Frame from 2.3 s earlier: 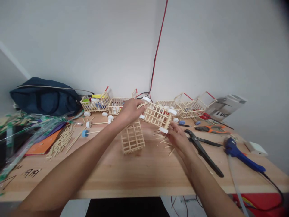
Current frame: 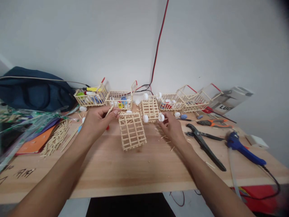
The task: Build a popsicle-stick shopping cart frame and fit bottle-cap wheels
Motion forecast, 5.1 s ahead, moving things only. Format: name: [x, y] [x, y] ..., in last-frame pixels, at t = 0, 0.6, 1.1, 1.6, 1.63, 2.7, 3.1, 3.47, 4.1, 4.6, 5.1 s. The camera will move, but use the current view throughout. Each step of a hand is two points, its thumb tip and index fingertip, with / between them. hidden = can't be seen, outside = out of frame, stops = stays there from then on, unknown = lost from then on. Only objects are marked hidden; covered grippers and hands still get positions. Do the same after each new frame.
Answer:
short wooden stick: [109, 112] [106, 117] [116, 125] [125, 149] [126, 150] [128, 165] [130, 160] [131, 156] [129, 152] [129, 156] [127, 156]
short wooden stick: hidden [105, 119] [114, 125] [124, 151] [124, 152] [127, 170] [127, 161] [129, 157] [126, 153] [127, 157] [125, 157]
left hand: [119, 112]/[120, 116] [112, 111]/[117, 108] [120, 118]/[123, 119] [132, 150]/[133, 153] [132, 151]/[133, 154] [130, 161]/[132, 151] [133, 158]/[135, 154] [133, 154]/[132, 145] [129, 153]/[123, 141] [129, 153]/[127, 144] [127, 154]/[125, 140]
right hand: [159, 121]/[160, 118] [160, 123]/[163, 115] [165, 123]/[163, 126] [136, 164]/[136, 162] [136, 163]/[135, 162] [134, 176]/[131, 177] [134, 173]/[128, 177] [134, 170]/[131, 177] [129, 165]/[128, 173] [132, 168]/[134, 177] [133, 167]/[132, 173]

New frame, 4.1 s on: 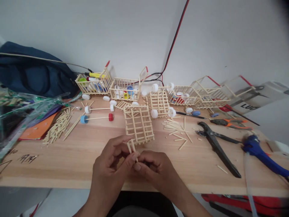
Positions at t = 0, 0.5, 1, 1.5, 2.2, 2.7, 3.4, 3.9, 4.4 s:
short wooden stick: [135, 150] [135, 154] [133, 154] [109, 144] [113, 136] [113, 136] [113, 137] [111, 138] [113, 136]
short wooden stick: [131, 151] [132, 156] [130, 156] [106, 145] [111, 138] [111, 137] [110, 138] [109, 139] [111, 138]
thin wooden stick: hidden hidden hidden hidden hidden hidden hidden [150, 130] [187, 127]
left hand: [135, 151]/[128, 137] [135, 152]/[132, 140] [132, 153]/[131, 136] [110, 143]/[110, 130] [115, 140]/[116, 130] [114, 140]/[116, 132] stops
right hand: [134, 164]/[133, 171] [137, 167]/[138, 176] [138, 166]/[137, 171] [149, 144]/[143, 136] [182, 130]/[179, 128] [174, 129]/[174, 130] [179, 127]/[176, 126] [147, 131]/[146, 132] [187, 127]/[184, 127]

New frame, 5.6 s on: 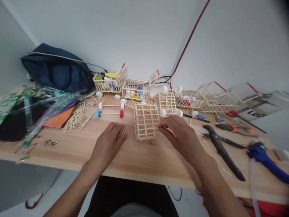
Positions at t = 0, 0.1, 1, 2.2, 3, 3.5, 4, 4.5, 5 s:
short wooden stick: [122, 131] [123, 132] [129, 136] hidden hidden hidden hidden hidden hidden
thin wooden stick: [162, 127] [157, 127] [148, 128] [151, 129] stops
left hand: [124, 135]/[125, 131] [124, 134]/[125, 130] [134, 131]/[138, 128] [143, 130]/[148, 129] stops
right hand: [162, 128]/[161, 130] [156, 128]/[156, 131] [157, 129]/[152, 129] [159, 129]/[156, 131] [159, 128]/[156, 129] stops

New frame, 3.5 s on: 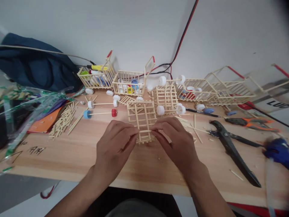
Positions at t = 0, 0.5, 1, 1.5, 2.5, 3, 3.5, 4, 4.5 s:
thin wooden stick: [145, 131] [144, 131] [144, 131] [145, 131] [162, 127] [156, 126] [152, 128] [153, 130] [162, 131]
left hand: [134, 135]/[141, 133] [134, 135]/[139, 133] [134, 135]/[138, 132] [134, 135]/[138, 132] [132, 137]/[136, 130] [128, 136]/[134, 133] [128, 136]/[134, 134] [129, 137]/[135, 134] [132, 139]/[138, 136]
right hand: [155, 130]/[151, 132] [155, 131]/[151, 132] [154, 131]/[151, 132] [155, 131]/[152, 131] [172, 130]/[170, 130] [167, 128]/[164, 127] [165, 129]/[161, 128] [164, 131]/[163, 131] [172, 133]/[171, 135]

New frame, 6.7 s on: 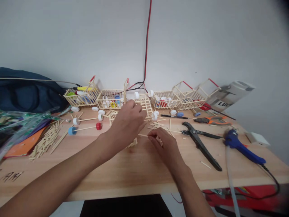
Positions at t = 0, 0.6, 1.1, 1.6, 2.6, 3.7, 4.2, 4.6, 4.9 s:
thin wooden stick: [144, 136] [143, 136] [143, 136] [142, 136] [142, 137] [123, 136] stops
left hand: [146, 122]/[142, 121] [141, 118]/[141, 122] [141, 119]/[141, 124] [142, 117]/[142, 122] [138, 116]/[141, 115] [110, 138]/[114, 137] [113, 142]/[117, 143] [113, 141]/[117, 144] [97, 142]/[102, 139]
right hand: [152, 137]/[150, 139] [151, 137]/[149, 139] [151, 137]/[148, 139] [151, 137]/[148, 139] [150, 138]/[148, 139] [131, 136]/[129, 137] stops

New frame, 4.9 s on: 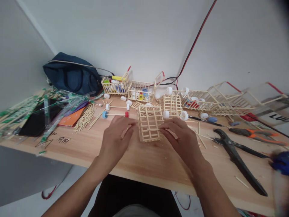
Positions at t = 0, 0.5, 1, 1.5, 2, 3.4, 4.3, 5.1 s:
short wooden stick: hidden [126, 132] [125, 127] [142, 125] hidden hidden [144, 120] [147, 122]
thin wooden stick: [154, 129] [154, 129] [154, 130] [154, 128] [162, 125] [163, 128] [181, 118] [183, 117]
left hand: [133, 127]/[137, 125] [121, 135]/[121, 140] [124, 132]/[126, 123] [149, 128]/[151, 121] [148, 126]/[154, 127] unknown
right hand: [162, 129]/[160, 131] [162, 129]/[160, 131] [162, 129]/[160, 131] [161, 129]/[160, 130] [170, 127]/[169, 129] [171, 129]/[169, 131] [183, 124]/[182, 126] [185, 124]/[184, 126]

